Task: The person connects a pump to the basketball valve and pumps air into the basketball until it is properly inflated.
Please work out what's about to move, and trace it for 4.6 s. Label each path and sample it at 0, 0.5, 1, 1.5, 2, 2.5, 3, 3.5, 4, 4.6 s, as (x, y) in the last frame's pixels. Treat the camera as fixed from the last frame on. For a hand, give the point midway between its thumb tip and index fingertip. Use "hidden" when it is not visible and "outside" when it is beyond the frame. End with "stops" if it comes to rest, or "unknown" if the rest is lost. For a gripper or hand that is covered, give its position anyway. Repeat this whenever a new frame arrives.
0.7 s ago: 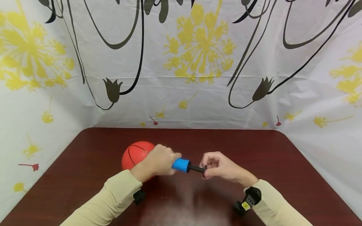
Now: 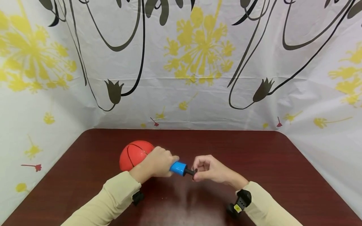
small red basketball: (138, 159) (131, 157) (137, 159) (134, 160) (140, 163) (142, 160) (136, 157) (140, 154) (138, 156) (134, 153)
blue hand pump with black plunger: (171, 166) (168, 163) (174, 167) (172, 163) (172, 164) (173, 162) (169, 157) (176, 161) (172, 158) (167, 158)
left hand: (177, 166) (173, 164) (178, 167) (176, 165) (177, 165) (179, 162) (176, 159) (180, 161) (178, 160) (173, 159)
right hand: (199, 175) (226, 179) (207, 178) (214, 176) (223, 180) (204, 170) (229, 170) (211, 171) (212, 169) (227, 174)

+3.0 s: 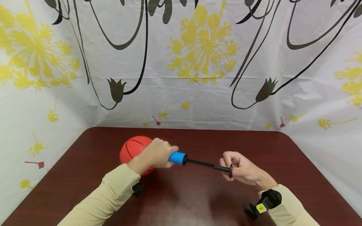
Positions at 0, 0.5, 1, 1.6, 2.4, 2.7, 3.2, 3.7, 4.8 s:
small red basketball: (138, 156) (142, 153) (140, 155) (136, 152) (139, 157) (142, 155) (150, 156) (166, 145) (170, 147)
blue hand pump with black plunger: (171, 156) (178, 160) (174, 158) (169, 157) (175, 159) (178, 163) (183, 166) (194, 157) (199, 173)
left hand: (178, 158) (182, 161) (180, 159) (175, 159) (179, 162) (180, 163) (186, 167) (174, 143) (175, 147)
right hand: (231, 170) (214, 171) (214, 169) (230, 174) (200, 161) (191, 168) (187, 172) (198, 164) (190, 167)

